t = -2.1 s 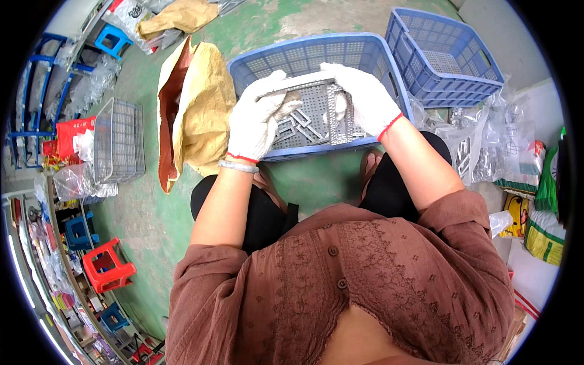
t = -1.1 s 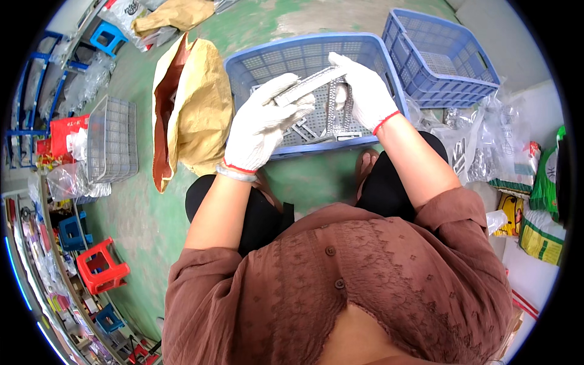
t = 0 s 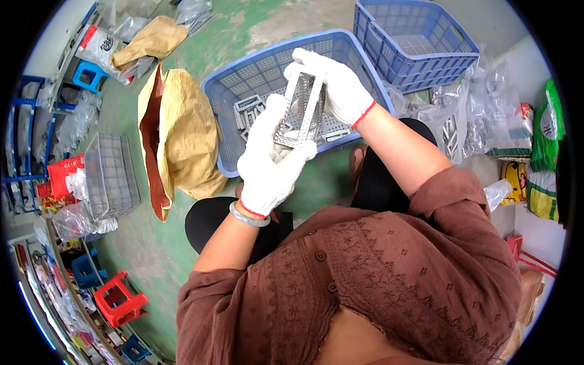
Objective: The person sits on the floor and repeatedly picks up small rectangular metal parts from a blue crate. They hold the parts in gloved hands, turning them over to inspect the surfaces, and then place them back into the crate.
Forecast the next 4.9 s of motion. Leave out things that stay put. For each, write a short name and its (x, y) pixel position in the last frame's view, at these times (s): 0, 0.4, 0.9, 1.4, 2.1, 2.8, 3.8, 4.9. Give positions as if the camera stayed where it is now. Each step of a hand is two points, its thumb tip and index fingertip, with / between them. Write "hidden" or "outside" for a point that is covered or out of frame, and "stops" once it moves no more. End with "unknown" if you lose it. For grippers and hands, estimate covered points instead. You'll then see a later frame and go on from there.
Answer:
rectangular metal frame part: (300, 107) (301, 111) (302, 117) (302, 119) (305, 123) (296, 114) (283, 112) hidden
rectangular metal frame part: (314, 117) hidden hidden hidden hidden hidden (315, 113) (302, 101)
left hand: (309, 149)/(275, 103) (313, 152)/(282, 111) (320, 157)/(283, 117) (322, 159)/(285, 119) (325, 162)/(288, 119) (310, 159)/(286, 107) (254, 147)/(285, 109) (186, 101)/(195, 92)
right hand: (302, 56)/(290, 63) (298, 59)/(289, 69) (291, 62)/(287, 77) unknown

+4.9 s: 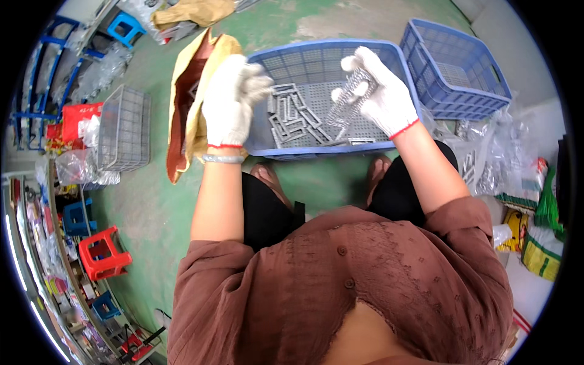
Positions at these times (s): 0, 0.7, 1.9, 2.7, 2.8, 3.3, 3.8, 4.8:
rectangular metal frame part: (349, 98) (341, 86) (327, 88) (330, 88) (331, 87) (331, 90) (285, 74) hidden
left hand: (236, 66)/(245, 61) (309, 107)/(308, 82) (303, 103)/(299, 79) (308, 107)/(303, 82) (309, 107)/(305, 82) (308, 110)/(308, 86) (255, 84)/(254, 66) (245, 103)/(237, 83)
right hand: (370, 55)/(357, 56) (370, 50)/(349, 59) (357, 91)/(346, 46) (354, 90)/(344, 49) (353, 90)/(344, 50) (354, 89)/(344, 51) (348, 89)/(351, 48) (324, 120)/(320, 100)

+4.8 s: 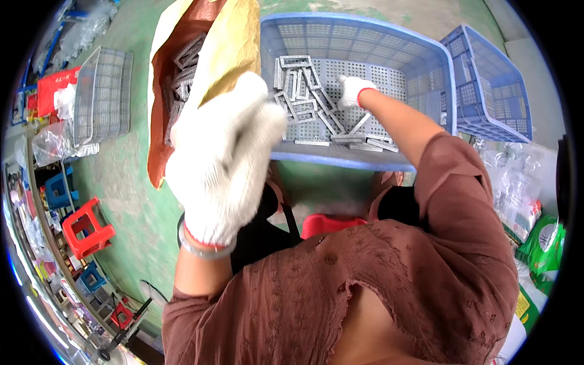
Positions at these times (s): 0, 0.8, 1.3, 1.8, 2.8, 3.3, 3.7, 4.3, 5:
rectangular metal frame part: hidden hidden hidden hidden (342, 115) (351, 97) (387, 91) (432, 142) (394, 116)
rectangular metal frame part: hidden hidden hidden hidden (327, 85) (330, 80) (383, 44) (442, 120) (439, 111)
rectangular metal frame part: hidden hidden hidden hidden (330, 82) (334, 77) (384, 34) (426, 62) (469, 102)
left hand: (269, 122)/(260, 86) (291, 151)/(288, 111) (305, 146)/(295, 111) (308, 147)/(300, 110) (306, 149)/(298, 114) (318, 134)/(307, 121) (408, 166)/(387, 78) (392, 142)/(448, 151) (352, 97)/(399, 106)
right hand: (342, 109)/(339, 82) (326, 109)/(320, 94) (332, 102)/(324, 95) (334, 111)/(327, 93) (339, 103)/(336, 91) (341, 72)/(329, 79) (395, 62)/(370, 42) (462, 141)/(454, 99) (453, 116)/(457, 97)

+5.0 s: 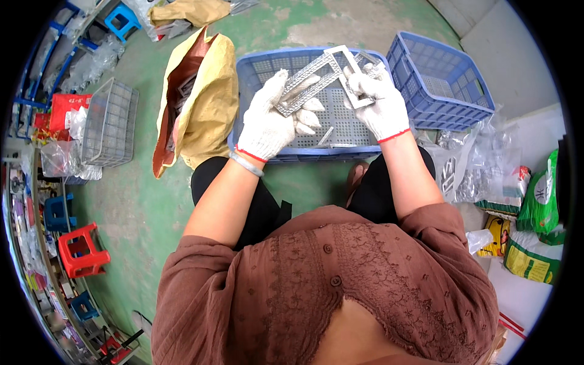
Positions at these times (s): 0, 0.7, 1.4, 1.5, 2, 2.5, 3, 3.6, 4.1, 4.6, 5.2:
rectangular metal frame part: (308, 84) (321, 95) (315, 93) (314, 93) (313, 96) (314, 100) (315, 101) (258, 59) hidden hidden hidden
rectangular metal frame part: (349, 78) (336, 94) (336, 94) (335, 95) (331, 97) (331, 97) (330, 98) (328, 102) (323, 104) (308, 107) (297, 88)
rectangular metal frame part: (369, 64) (353, 70) (354, 70) (354, 70) (349, 72) (350, 72) (348, 73) (344, 79) (339, 77) (343, 67) (352, 67)
left hand: (275, 75)/(315, 81) (317, 122)/(295, 64) (316, 118)/(261, 58) (313, 117)/(257, 55) (303, 115)/(264, 55) (292, 115)/(269, 57) (291, 115)/(271, 57) (233, 70)/(223, 58) (208, 62)/(186, 59) (290, 102)/(293, 87) (276, 94)/(274, 80)
right hand: (358, 77)/(361, 66) (348, 95)/(352, 75) (348, 98)/(352, 80) (347, 98)/(352, 79) (340, 98)/(347, 80) (347, 100)/(347, 81) (347, 100)/(347, 82) (333, 105)/(345, 92) (329, 108)/(336, 87) (341, 94)/(339, 82) (344, 84)/(343, 75)

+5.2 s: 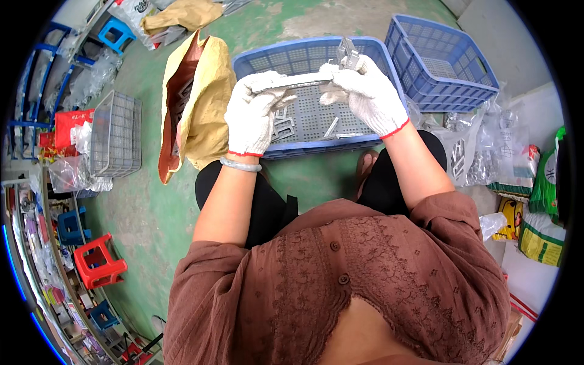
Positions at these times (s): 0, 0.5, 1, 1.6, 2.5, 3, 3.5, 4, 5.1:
rectangular metal frame part: (294, 82) (296, 83) (304, 88) (309, 91) hidden hidden hidden hidden hidden
rectangular metal frame part: (348, 55) (348, 55) (356, 54) (359, 49) (333, 55) (310, 96) (309, 87) (304, 83) (314, 89)
left hand: (273, 90)/(270, 76) (278, 90)/(274, 76) (294, 101)/(287, 73) (304, 111)/(257, 54) (209, 63)/(200, 53) (273, 77)/(294, 73) (267, 80)/(285, 72) (264, 76)/(285, 73) (297, 105)/(283, 64)
right hand: (341, 73)/(340, 63) (343, 75)/(340, 65) (346, 75)/(347, 60) (347, 85)/(344, 59) (344, 80)/(327, 81) (331, 119)/(336, 109) (331, 100)/(320, 82) (337, 82)/(317, 71) (338, 96)/(331, 47)

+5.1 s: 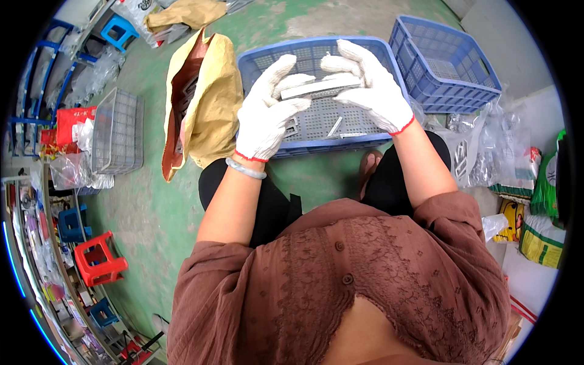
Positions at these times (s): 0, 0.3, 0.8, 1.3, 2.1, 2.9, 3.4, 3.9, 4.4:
rectangular metal frame part: (321, 88) (321, 89) (272, 55) hidden hidden hidden hidden hidden hidden
bunch of rectangular metal frame parts: (342, 130) (342, 130) (342, 130) (342, 130) (342, 130) (329, 141) (330, 142) (330, 144) (334, 118)
left hand: (305, 103)/(291, 62) (302, 101)/(290, 62) (254, 73)/(244, 53) (184, 81)/(168, 76) (265, 116)/(258, 98) (269, 123)/(263, 102) (271, 126)/(265, 105) (273, 125)/(268, 102) (277, 119)/(269, 104)
right hand: (345, 95)/(338, 46) (344, 94)/(339, 45) (346, 81)/(343, 51) (340, 85)/(337, 62) (357, 126)/(343, 116) (342, 147)/(329, 137) (350, 143)/(331, 136) (350, 144)/(340, 140) (342, 121)/(334, 117)

